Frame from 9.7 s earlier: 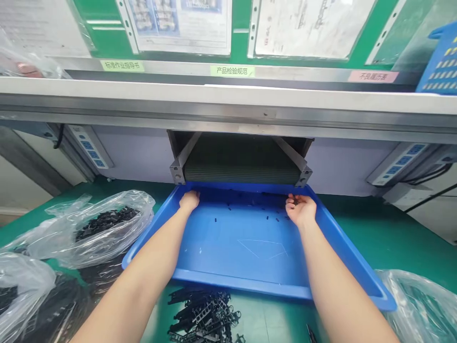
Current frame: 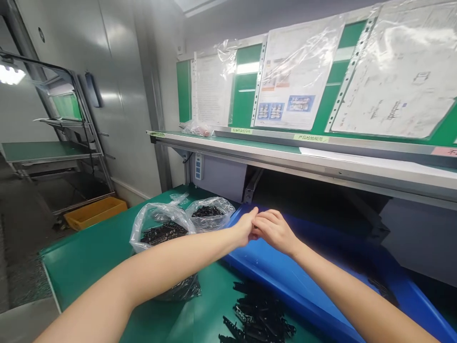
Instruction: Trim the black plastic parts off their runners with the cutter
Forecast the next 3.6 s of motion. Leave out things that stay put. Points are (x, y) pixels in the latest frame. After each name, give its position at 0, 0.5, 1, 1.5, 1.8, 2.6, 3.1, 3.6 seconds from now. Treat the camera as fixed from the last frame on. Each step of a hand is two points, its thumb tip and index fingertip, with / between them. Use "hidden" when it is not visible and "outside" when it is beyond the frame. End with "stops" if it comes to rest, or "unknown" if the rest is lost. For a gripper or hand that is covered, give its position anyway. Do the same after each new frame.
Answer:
black branched plastic runner: hidden hidden hidden (285, 289) (324, 287) (366, 322) outside outside
left hand: (263, 208)/(263, 226) (218, 192)/(217, 206) (234, 221)/(231, 232) (285, 280)/(276, 283) (316, 280)/(310, 281) (343, 292)/(325, 302) (349, 334)/(327, 334) (338, 318)/(325, 326)
right hand: (254, 232)/(251, 226) (306, 204)/(303, 193) (307, 210)/(308, 201) (299, 327)/(286, 300) (333, 309)/(336, 280) (358, 319)/(328, 301) outside outside

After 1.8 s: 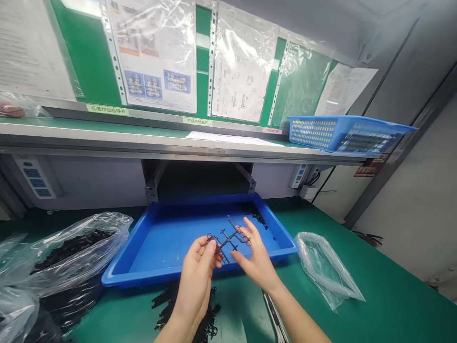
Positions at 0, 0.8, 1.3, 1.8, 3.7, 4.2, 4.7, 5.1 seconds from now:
white-handled cutter knife: (275, 319) (275, 319) (275, 319) (275, 319) (275, 319) (275, 319) (275, 319) (264, 303)
black branched plastic runner: (227, 240) (249, 245) (246, 272) (242, 272) hidden hidden hidden hidden
black plastic ringed strips: hidden (228, 251) (229, 255) (225, 256) (177, 260) hidden hidden hidden
left hand: (219, 241)/(218, 243) (234, 238)/(228, 252) (241, 261)/(233, 271) (235, 256)/(230, 268) (161, 263)/(172, 264) unknown
right hand: (235, 250)/(234, 229) (247, 245)/(233, 246) (244, 273)/(236, 284) (240, 270)/(235, 286) unknown

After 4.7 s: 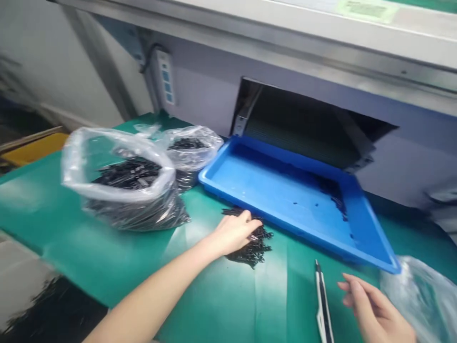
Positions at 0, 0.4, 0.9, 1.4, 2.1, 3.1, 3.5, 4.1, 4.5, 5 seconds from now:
white-handled cutter knife: (323, 305) (324, 304) (286, 268) (282, 261) (273, 263) hidden hidden hidden (295, 265) (293, 265)
small bunch of black plastic parts: hidden (253, 225) (267, 247) (269, 246) (268, 251) (269, 249) (269, 249) (269, 247) (270, 247) (275, 252)
left hand: (247, 236)/(260, 228) (255, 234)/(254, 233) (272, 251)/(270, 256) (272, 250)/(270, 256) (274, 252)/(263, 262) (276, 251)/(265, 262) (274, 249)/(265, 260) (277, 248)/(265, 258) (277, 257)/(277, 258) (269, 256)/(273, 260)

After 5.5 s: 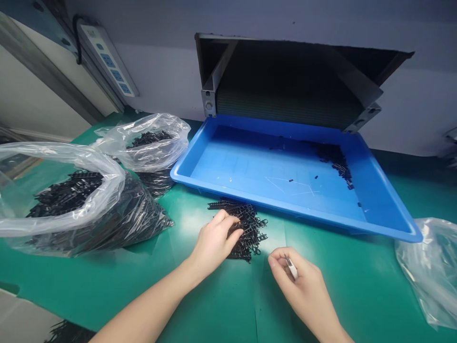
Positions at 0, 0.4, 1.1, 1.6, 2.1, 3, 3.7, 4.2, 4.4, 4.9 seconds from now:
white-handled cutter knife: (292, 268) (297, 268) (276, 259) hidden hidden (299, 255) (294, 259) (275, 250) stops
small bunch of black plastic parts: (234, 228) (257, 264) (253, 246) (253, 246) (255, 244) (254, 251) (258, 251) (251, 237) stops
left hand: (239, 228)/(239, 224) (267, 255)/(253, 273) (262, 250)/(258, 252) (262, 251)/(256, 254) (261, 247)/(256, 252) (253, 252)/(254, 259) (270, 258)/(267, 255) (265, 242)/(260, 236) stops
right hand: (271, 258)/(272, 268) (275, 249)/(271, 261) (275, 262)/(260, 242) (274, 262)/(261, 243) (273, 259)/(261, 239) (279, 233)/(272, 232) (279, 242)/(270, 244) (276, 253)/(262, 236) stops

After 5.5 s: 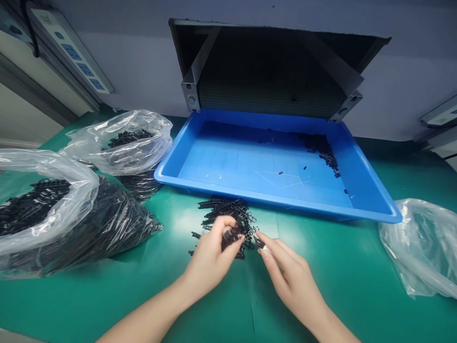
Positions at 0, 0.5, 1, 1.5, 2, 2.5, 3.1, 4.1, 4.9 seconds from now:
white-handled cutter knife: (264, 248) (277, 250) (290, 263) (267, 250) (265, 255) (268, 244) (271, 234) (286, 248) (281, 242)
small bunch of black plastic parts: (231, 237) (237, 245) (244, 253) (239, 240) (242, 245) (242, 245) (212, 208) (248, 246) (241, 234)
left hand: (236, 232)/(235, 227) (221, 241)/(231, 236) (263, 266)/(249, 260) (251, 242)/(250, 243) (255, 245)/(252, 245) (254, 244)/(251, 241) (223, 205)/(222, 203) (268, 259)/(255, 253) (258, 239)/(254, 240)
right hand: (266, 252)/(256, 233) (265, 244)/(260, 234) (269, 245)/(263, 252) (268, 254)/(253, 238) (265, 256)/(253, 238) (265, 255)/(253, 237) (269, 231)/(258, 220) (277, 242)/(264, 243) (272, 241)/(263, 224)

